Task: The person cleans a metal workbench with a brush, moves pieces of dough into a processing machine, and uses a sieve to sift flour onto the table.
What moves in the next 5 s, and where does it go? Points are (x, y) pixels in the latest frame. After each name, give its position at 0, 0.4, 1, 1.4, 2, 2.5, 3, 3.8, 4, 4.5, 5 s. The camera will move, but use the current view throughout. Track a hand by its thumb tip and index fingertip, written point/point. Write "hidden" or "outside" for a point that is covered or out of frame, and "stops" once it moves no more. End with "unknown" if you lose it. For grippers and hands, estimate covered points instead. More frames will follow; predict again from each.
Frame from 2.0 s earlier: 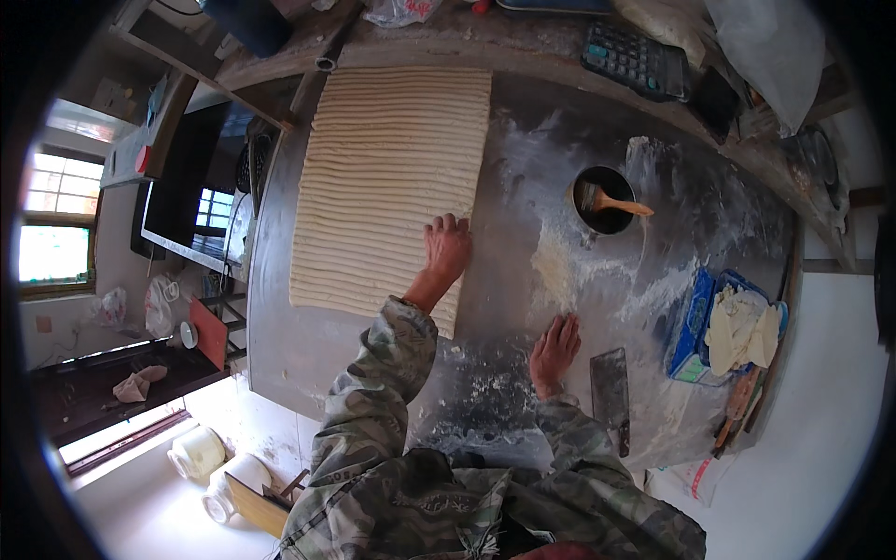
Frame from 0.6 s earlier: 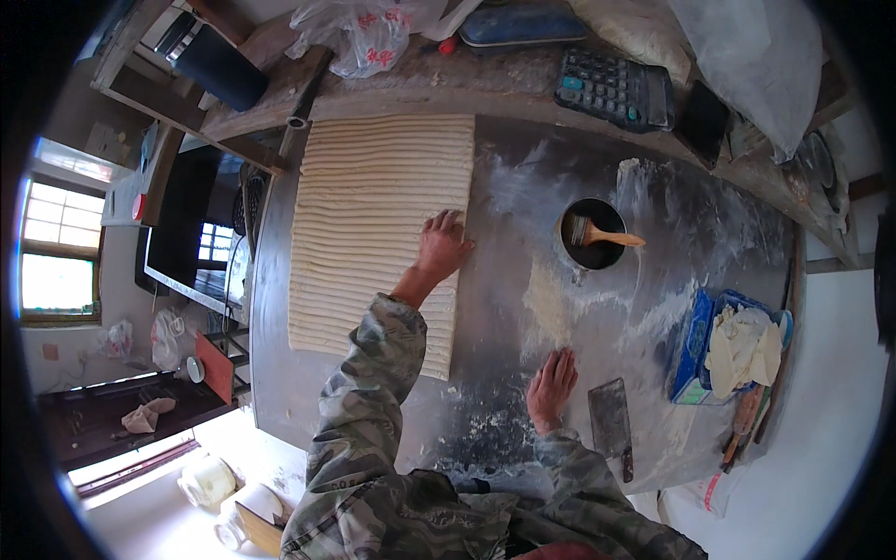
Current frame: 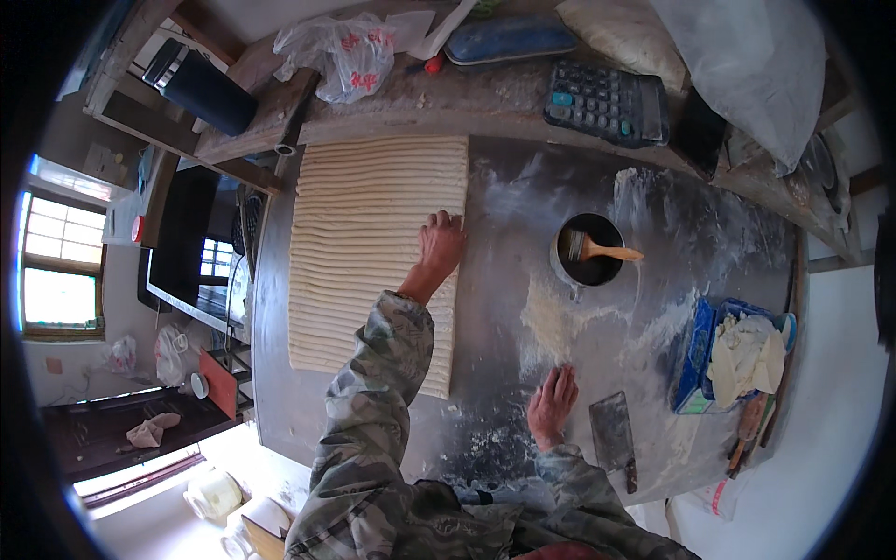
left hand: (464, 235)/(457, 218) (467, 230)/(459, 205) (469, 207)/(461, 192) (470, 201)/(462, 181) (470, 179)/(460, 167) (474, 176)/(461, 150) (481, 144)/(474, 128) (476, 142)/(467, 122) (483, 142)/(477, 122) (479, 173)/(467, 148) (443, 338)/(428, 317)

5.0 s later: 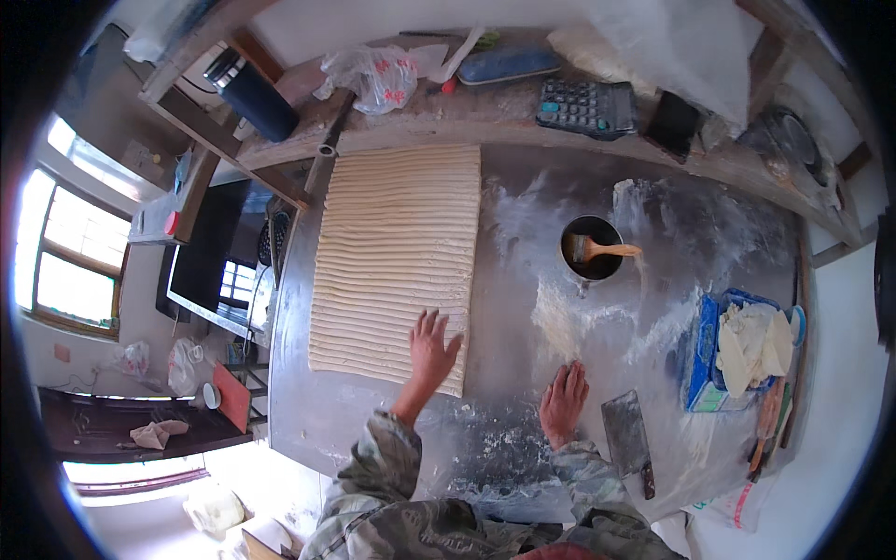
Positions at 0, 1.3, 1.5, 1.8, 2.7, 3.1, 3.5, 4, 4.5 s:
steel cleaver with dark handle: (627, 435) (626, 433) (628, 442) (665, 459) (812, 424) (803, 415) stops
green-bristled hand brush: (784, 410) (784, 410) (784, 410) (784, 410) (784, 410) (784, 410) (779, 415) (788, 395) (800, 388)
flat metal dough scraper: hidden (770, 440) (770, 440) (770, 440) (770, 440) (770, 440) (770, 440) (770, 440) (773, 421)
left hand: (458, 336)/(445, 316) (635, 483)/(630, 481) (635, 483)/(633, 483) (657, 489)/(654, 483) (678, 500)/(671, 493) (671, 495)/(662, 490) (671, 490)/(662, 487) (656, 490)/(648, 486) (641, 498)/(633, 495)
right hand: (550, 387)/(564, 364) (639, 474)/(642, 476) (638, 482)/(636, 489) (673, 484)/(664, 487) (801, 458)/(796, 457) (789, 453)/(784, 453) (751, 465)/(758, 461) (763, 441)/(769, 439) (753, 440)/(757, 441)

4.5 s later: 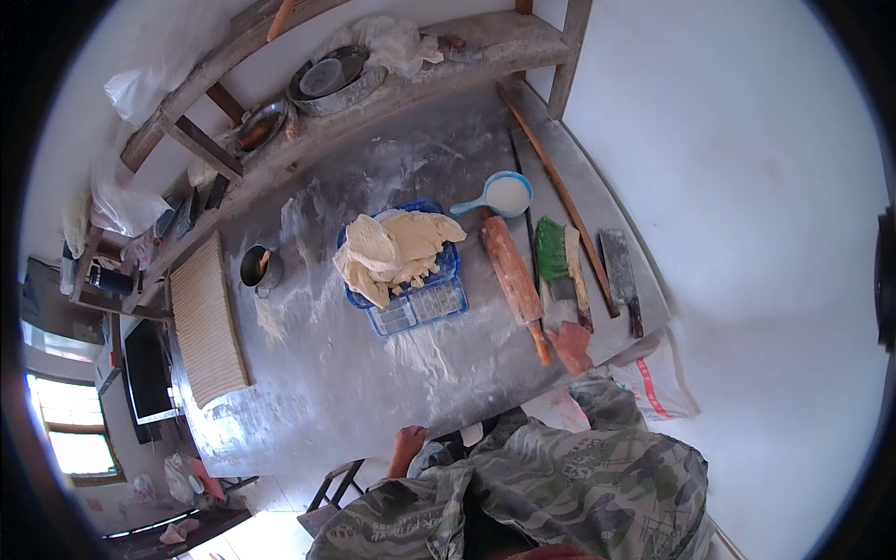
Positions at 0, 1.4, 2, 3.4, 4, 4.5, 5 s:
thick wooden rolling pin: (511, 272) (511, 272) (507, 272) (520, 233) stops
small wedge of dough: (371, 242) (371, 242) (371, 242) (371, 242) (371, 240) (375, 237) (384, 381)
left hand: (426, 430)/(425, 430) (415, 457)/(416, 458) (418, 422)/(419, 422) (398, 397)/(398, 395) (399, 420)/(400, 418) (395, 412)/(396, 411) (384, 418)/(386, 417)
right hand: (547, 332)/(562, 329) (495, 194)/(498, 196) (534, 350)/(545, 345) (496, 327)/(510, 307) (381, 262)/(382, 228) (388, 240)/(389, 226) (398, 374)/(392, 363)

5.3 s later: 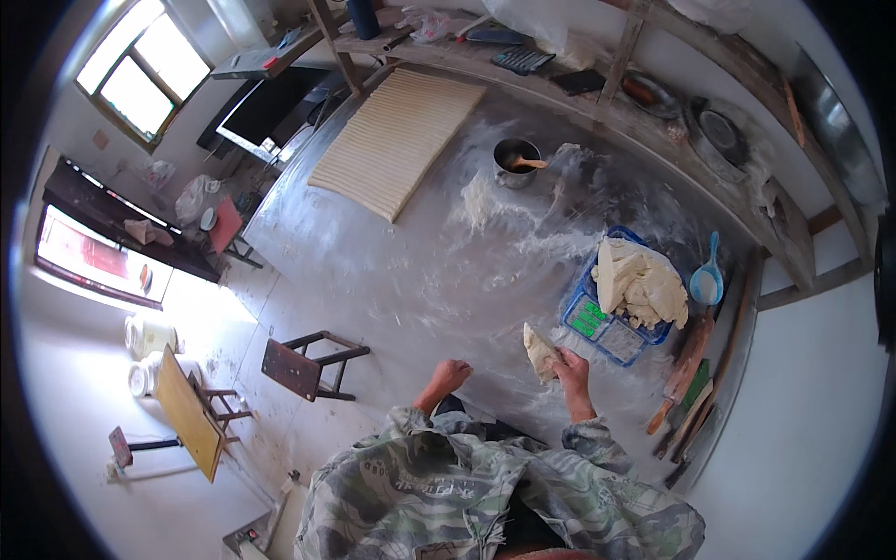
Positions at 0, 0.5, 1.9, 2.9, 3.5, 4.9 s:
small wedge of dough: (540, 353) (508, 345) (512, 342) (515, 362) stops
large lump of folded dough: (638, 283) (638, 283) (638, 283) (638, 283) (641, 287) (678, 279)
left hand: (470, 369)/(469, 368) (428, 357)/(429, 357) (518, 353)/(516, 348) (539, 316)/(538, 308) (597, 277)/(586, 267) (625, 252)/(619, 257)
right hand: (549, 362)/(551, 348) (508, 363)/(522, 348) (628, 389)/(632, 385) (625, 372)/(629, 368) (689, 325)/(694, 323) (715, 296)/(709, 290)

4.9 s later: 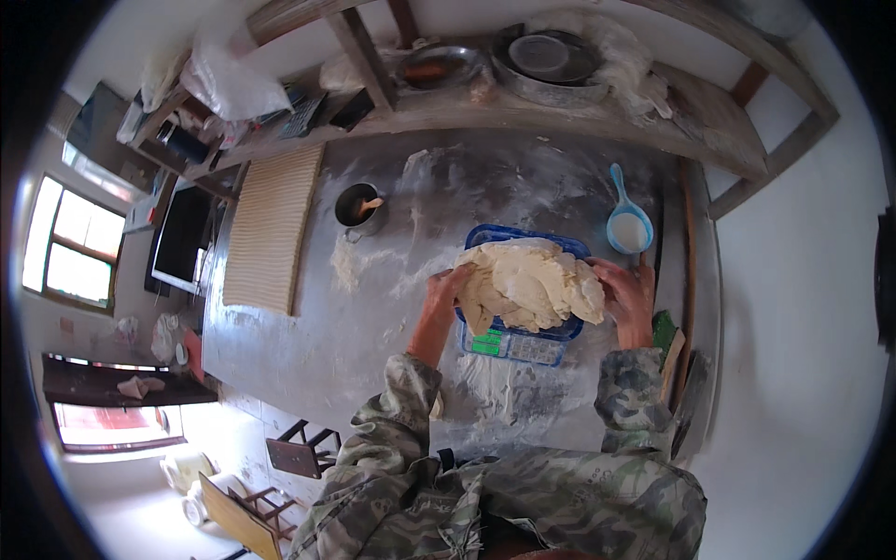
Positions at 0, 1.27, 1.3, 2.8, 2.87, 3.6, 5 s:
small wedge of dough: (437, 406) (437, 406) (437, 406) hidden hidden hidden (423, 386)
large lump of folded dough: (528, 284) (322, 469) (318, 477) outside outside stops
left hand: (469, 269)/(476, 270) (314, 462)/(320, 451) (314, 471)/(319, 460) outside outside outside (446, 400)/(414, 381)
right hand: (608, 268)/(605, 258) (355, 396)/(354, 383) (346, 404)/(345, 392) outside outside outside (504, 412)/(502, 403)

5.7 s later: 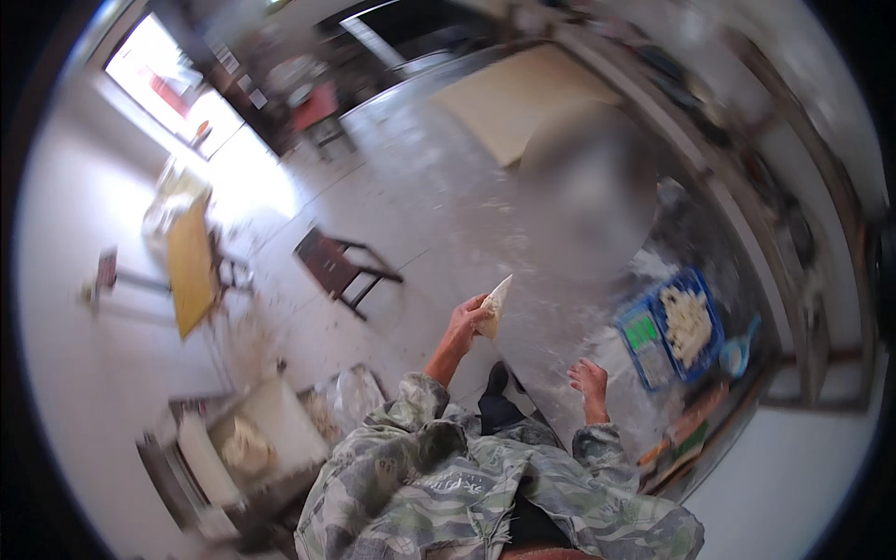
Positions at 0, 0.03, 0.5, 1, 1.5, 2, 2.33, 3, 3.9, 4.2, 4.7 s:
green-bristled hand brush: (689, 444) (689, 444) (689, 444) (689, 444) (689, 444) (689, 444) (689, 444) (689, 444) (692, 460) (733, 414) (464, 156)
small wedge of dough: (493, 307) (477, 309) (268, 404) (268, 435) hidden hidden hidden hidden hidden hidden hidden
blue digital scale: (671, 332) (671, 332) (671, 332) (671, 332) (671, 332) (671, 332) (675, 327) (717, 297) stops
left hand: (487, 313)/(493, 297) (470, 315)/(476, 299) (278, 412)/(267, 411) (277, 429)/(267, 430) (420, 334)/(420, 322) (602, 326)/(598, 313) (616, 317)/(614, 310) (671, 284)/(666, 285) (581, 306)/(581, 305) (544, 306)/(548, 306) (410, 246)/(415, 246)
right hand: (579, 363)/(578, 358) (574, 362)/(573, 356) (463, 356)/(465, 351) (467, 371)/(470, 361) (590, 412)/(588, 411) (643, 396)/(641, 399) (647, 388)/(646, 388) (695, 417)/(698, 417) (682, 488)/(677, 485) (690, 450)/(689, 445) (452, 197)/(450, 194)

